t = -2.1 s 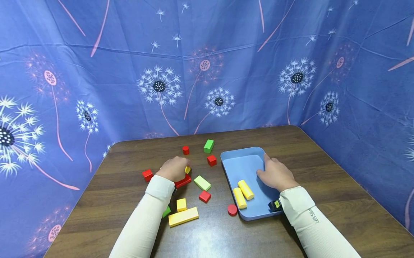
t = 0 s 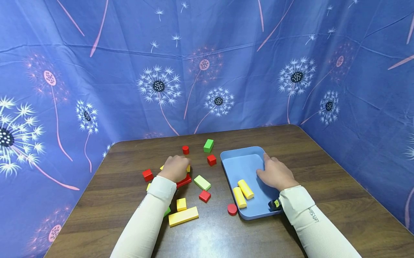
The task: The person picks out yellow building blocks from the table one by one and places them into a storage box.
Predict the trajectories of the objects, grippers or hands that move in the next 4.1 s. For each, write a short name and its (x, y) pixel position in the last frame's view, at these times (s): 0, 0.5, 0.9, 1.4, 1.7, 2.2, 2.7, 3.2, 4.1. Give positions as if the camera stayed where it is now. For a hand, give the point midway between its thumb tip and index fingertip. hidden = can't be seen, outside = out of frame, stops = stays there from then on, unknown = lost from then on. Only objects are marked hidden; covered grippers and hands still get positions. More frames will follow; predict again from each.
flat yellow rectangular block: (188, 168) (190, 165) (192, 163) (193, 162) (194, 162) (196, 163) (198, 164) (199, 164) (207, 170)
left hand: (190, 170) (192, 165) (192, 164) (195, 165) (197, 166) (201, 168) (204, 168) (203, 167) (211, 171)

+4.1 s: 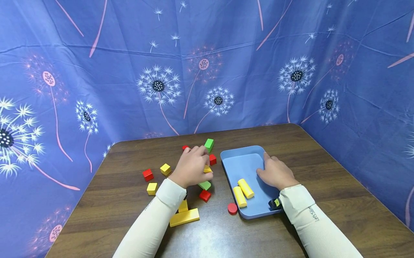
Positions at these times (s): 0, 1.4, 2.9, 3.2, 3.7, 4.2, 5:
flat yellow rectangular block: (207, 169) (219, 180) (226, 184) (226, 182) (228, 179) (231, 179) (232, 177)
left hand: (211, 171) (223, 182) (230, 186) (231, 185) (232, 182) (237, 181) (235, 177)

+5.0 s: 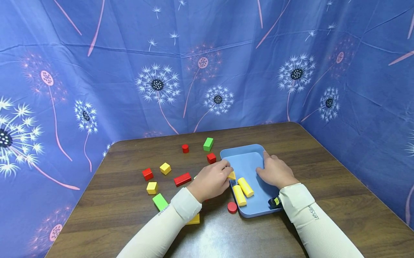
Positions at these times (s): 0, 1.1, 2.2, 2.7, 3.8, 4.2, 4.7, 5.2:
flat yellow rectangular block: (232, 176) (231, 175) (232, 171) (239, 164) stops
left hand: (235, 177) (234, 184) (236, 184) (231, 190) (231, 184) (229, 182) (225, 181) (213, 179)

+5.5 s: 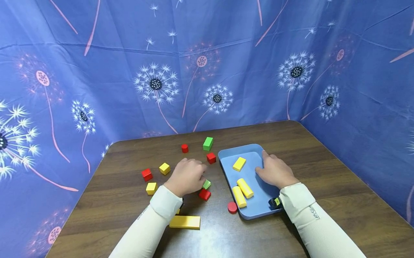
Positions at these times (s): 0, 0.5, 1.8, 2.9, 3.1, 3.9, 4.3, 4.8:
left hand: (202, 178) (193, 177) (174, 171) (172, 174) (172, 174) (173, 181) (173, 181) (173, 174)

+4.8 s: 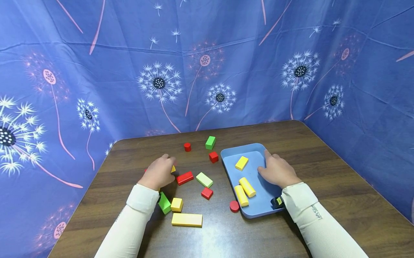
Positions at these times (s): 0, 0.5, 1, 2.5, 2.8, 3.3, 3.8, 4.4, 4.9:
yellow triangular block: (173, 168) (177, 165) (181, 161) (195, 169) (199, 171) (203, 172) (205, 167) (208, 172) (215, 173)
left hand: (176, 173) (180, 167) (185, 164) (200, 172) (203, 174) (206, 171) (208, 162) (211, 172) (216, 175)

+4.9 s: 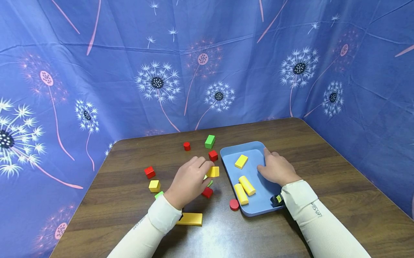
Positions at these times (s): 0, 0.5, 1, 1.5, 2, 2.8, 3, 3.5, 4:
yellow triangular block: (213, 172) (218, 173) (223, 174) (229, 179) (231, 182) (233, 183) (236, 185) (240, 191) (249, 202)
left hand: (215, 174) (220, 174) (226, 178) (230, 185) (231, 188) (234, 189) (238, 189) (242, 194) (249, 205)

